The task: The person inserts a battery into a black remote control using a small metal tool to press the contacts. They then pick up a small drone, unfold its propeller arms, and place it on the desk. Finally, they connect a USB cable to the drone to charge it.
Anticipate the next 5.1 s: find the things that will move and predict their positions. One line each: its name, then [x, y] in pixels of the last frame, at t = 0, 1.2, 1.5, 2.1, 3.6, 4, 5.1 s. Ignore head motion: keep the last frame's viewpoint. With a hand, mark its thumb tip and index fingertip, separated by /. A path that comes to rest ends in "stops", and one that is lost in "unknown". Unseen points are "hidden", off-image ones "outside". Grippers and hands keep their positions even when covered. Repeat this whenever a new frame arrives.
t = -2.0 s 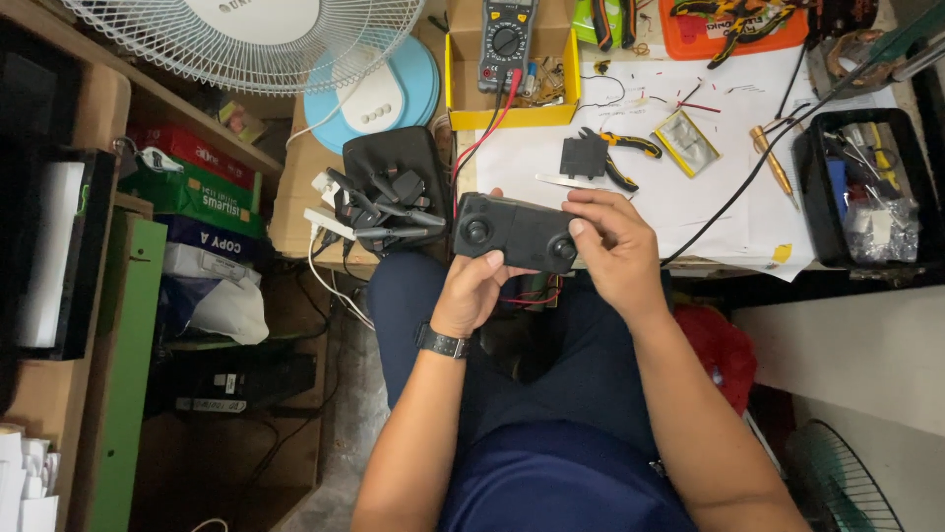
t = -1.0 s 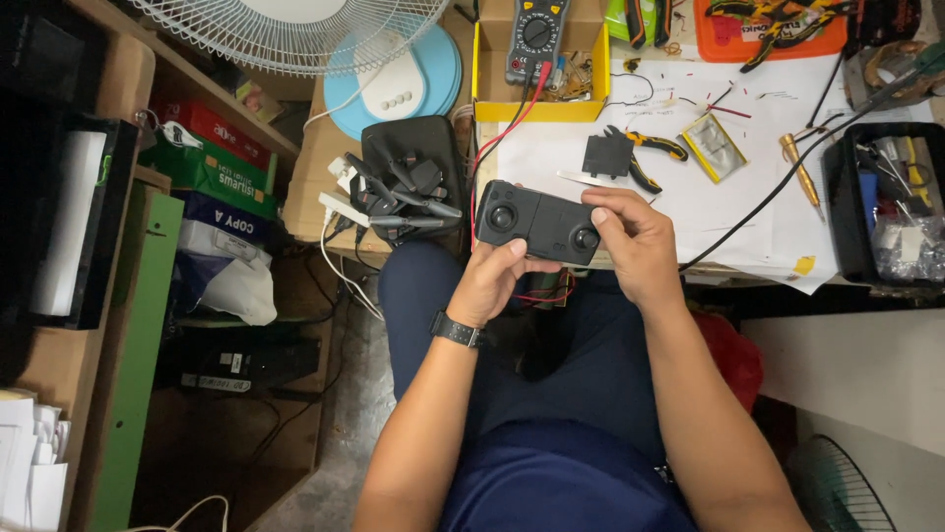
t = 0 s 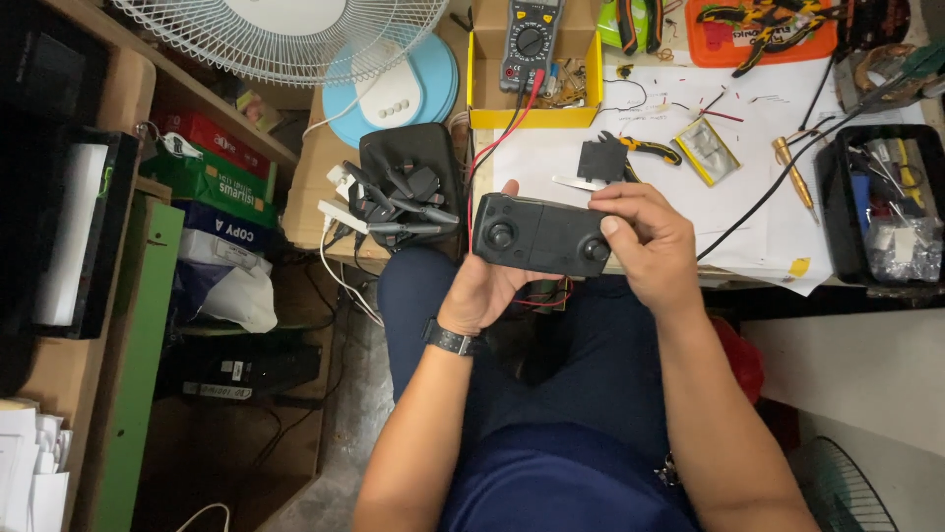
black drone remote control: [540, 236] [531, 264] [535, 268] [537, 266] [535, 251] stops
left hand: [472, 258]/[513, 185] [521, 311]/[505, 203] [530, 302]/[510, 214] [529, 301]/[507, 219] [524, 260]/[509, 205] stops
right hand: [606, 217]/[596, 203] [588, 260]/[587, 233] [593, 272]/[593, 244] [590, 286]/[616, 247] [611, 234]/[612, 224] stops

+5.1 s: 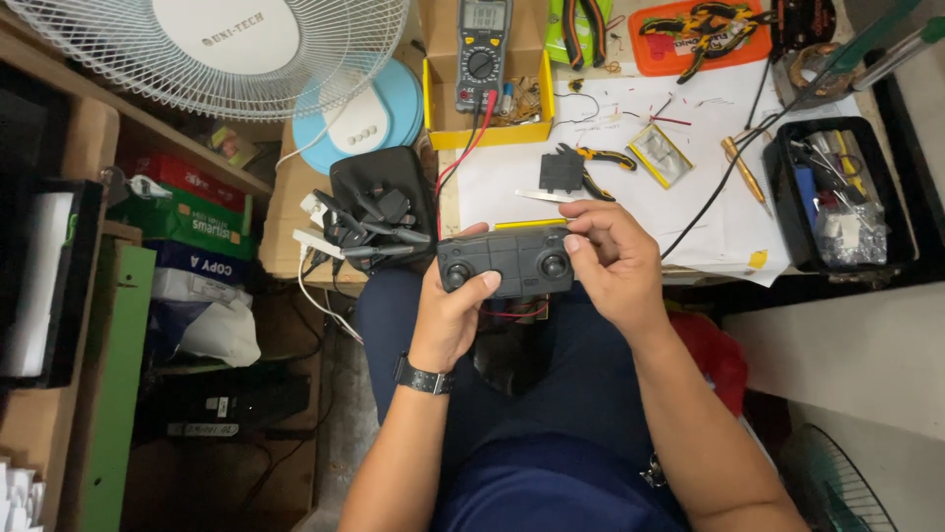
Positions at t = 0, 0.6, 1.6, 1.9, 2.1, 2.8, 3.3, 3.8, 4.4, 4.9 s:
left hand: [497, 274]/[478, 222] [436, 245]/[478, 218] [430, 247]/[476, 222] [432, 247]/[477, 223] [434, 247]/[477, 223] [435, 246]/[476, 222] [480, 277]/[477, 224] [489, 263]/[484, 231] [501, 290]/[466, 218] [511, 306]/[466, 214]
right hand: [571, 237]/[573, 229] [584, 229]/[583, 225] [573, 233]/[572, 230] [575, 232]/[574, 231] [574, 232]/[574, 229] [576, 229]/[574, 228] [581, 224]/[577, 224] [579, 219]/[572, 218] [586, 227]/[583, 225] [593, 224]/[589, 223]

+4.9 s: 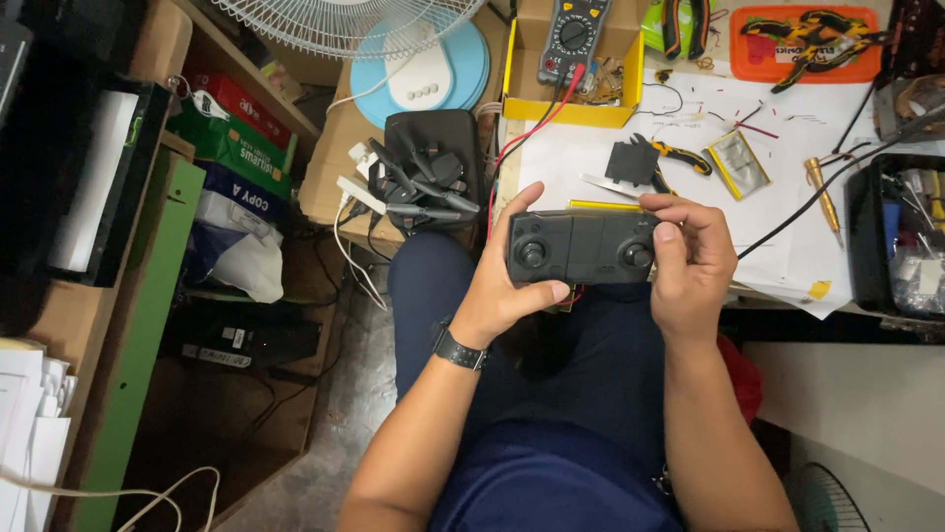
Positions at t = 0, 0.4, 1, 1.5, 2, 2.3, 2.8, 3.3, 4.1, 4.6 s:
black drone remote control: [582, 247] [581, 246] [565, 251] [571, 251] [584, 224] [589, 219] [592, 213] [592, 209] stops
left hand: [564, 289]/[533, 187] [562, 287]/[534, 186] [546, 287]/[524, 192] [550, 274]/[532, 189] [568, 251]/[546, 166] [572, 244]/[548, 162] [574, 234]/[540, 172] [570, 232]/[533, 175] [388, 229]/[377, 191] [402, 174]/[393, 173]
right hand: [667, 220]/[662, 218] [667, 220]/[661, 218] [650, 235]/[650, 233] [648, 234]/[659, 214] [652, 216]/[656, 190] [657, 209]/[653, 182] [658, 195]/[648, 182] [664, 197]/[665, 176] [453, 271]/[445, 254] [435, 219]/[429, 179]

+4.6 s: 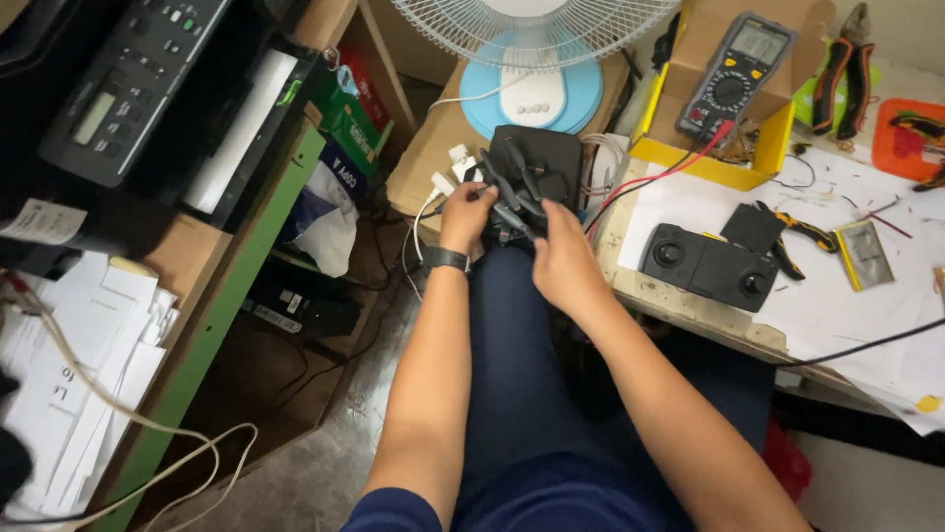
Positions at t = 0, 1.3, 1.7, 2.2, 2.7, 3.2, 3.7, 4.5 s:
dark gray folding drone: [517, 199] [755, 317] [718, 304] [769, 322] [799, 329] [828, 344] [875, 353] [723, 287]
silver pouch battery with yellow edges: [864, 254] [864, 254] [864, 254] [916, 249] outside outside outside hidden
left hand: [497, 187]/[486, 183] [735, 263]/[726, 221] [690, 255]/[697, 249] [745, 268]/[749, 264] [779, 271]/[782, 270] [813, 286]/[816, 285] [875, 292]/[881, 291] [689, 232]/[697, 226]
right hand: [542, 242]/[545, 202] [803, 338]/[825, 282] [857, 263]/[846, 242] [852, 266]/[877, 211] [941, 271]/outside outside outside [923, 301]/[928, 276]

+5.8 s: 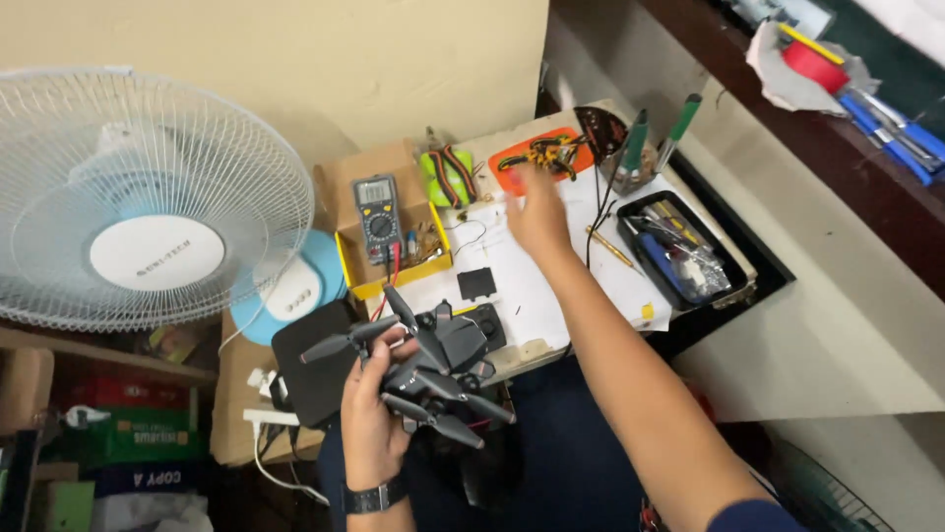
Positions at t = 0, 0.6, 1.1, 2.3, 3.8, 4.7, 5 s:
dark gray folding drone: [436, 359] [423, 369] [422, 367] [493, 253] [459, 317] [469, 338] [443, 302]
black plastic battery cover: [475, 284] [483, 263] [416, 246] stops
left hand: [384, 345]/[400, 332] [365, 360]/[383, 348] [364, 362]/[381, 347] [438, 281]/[454, 265] [395, 322]/[408, 298] [412, 329]/[423, 311] [381, 315]/[388, 299]
right hand: [509, 193]/[513, 167] [498, 270]/[492, 249] [438, 228]/[436, 206] [533, 258]/[532, 236] [502, 301]/[483, 274] [508, 279]/[511, 267] [493, 337]/[494, 295]

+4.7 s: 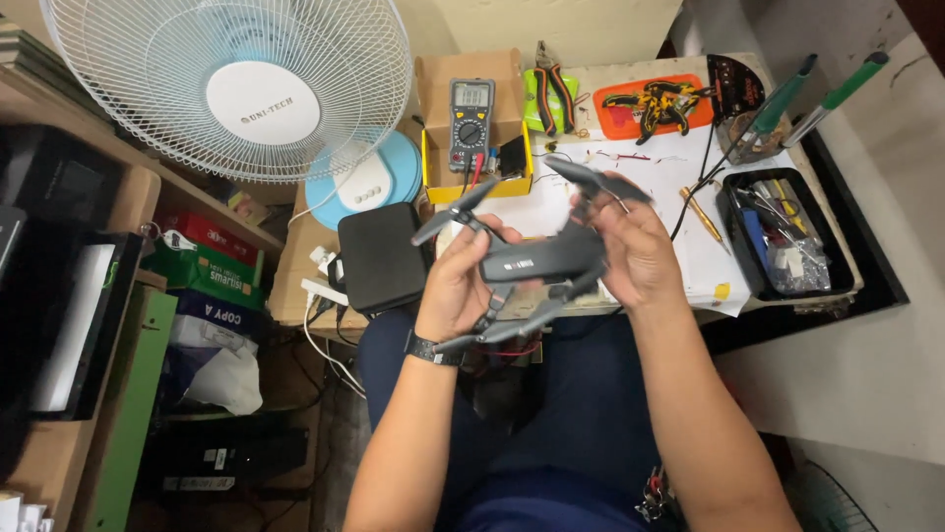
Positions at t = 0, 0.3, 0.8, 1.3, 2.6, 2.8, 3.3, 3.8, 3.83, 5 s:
dark gray folding drone: [540, 259] [521, 219] [505, 215] [533, 215] [612, 234] [594, 214] [581, 202] [588, 189] [589, 186] [582, 178]
left hand: [487, 235]/[501, 221] [460, 215]/[470, 202] [442, 215]/[457, 203] [475, 230]/[489, 216] [637, 298]/[615, 265] [611, 300]/[572, 252] [469, 317]/[444, 296] [441, 321]/[427, 309] stops
right hand: [598, 210]/[604, 198] [559, 268]/[573, 227] [576, 251]/[612, 190] [574, 243]/[567, 221] [619, 233]/[639, 202] [585, 230]/[614, 197] [561, 225]/[582, 181] [570, 214]/[592, 178] [572, 213]/[592, 177] [567, 202]/[583, 167]

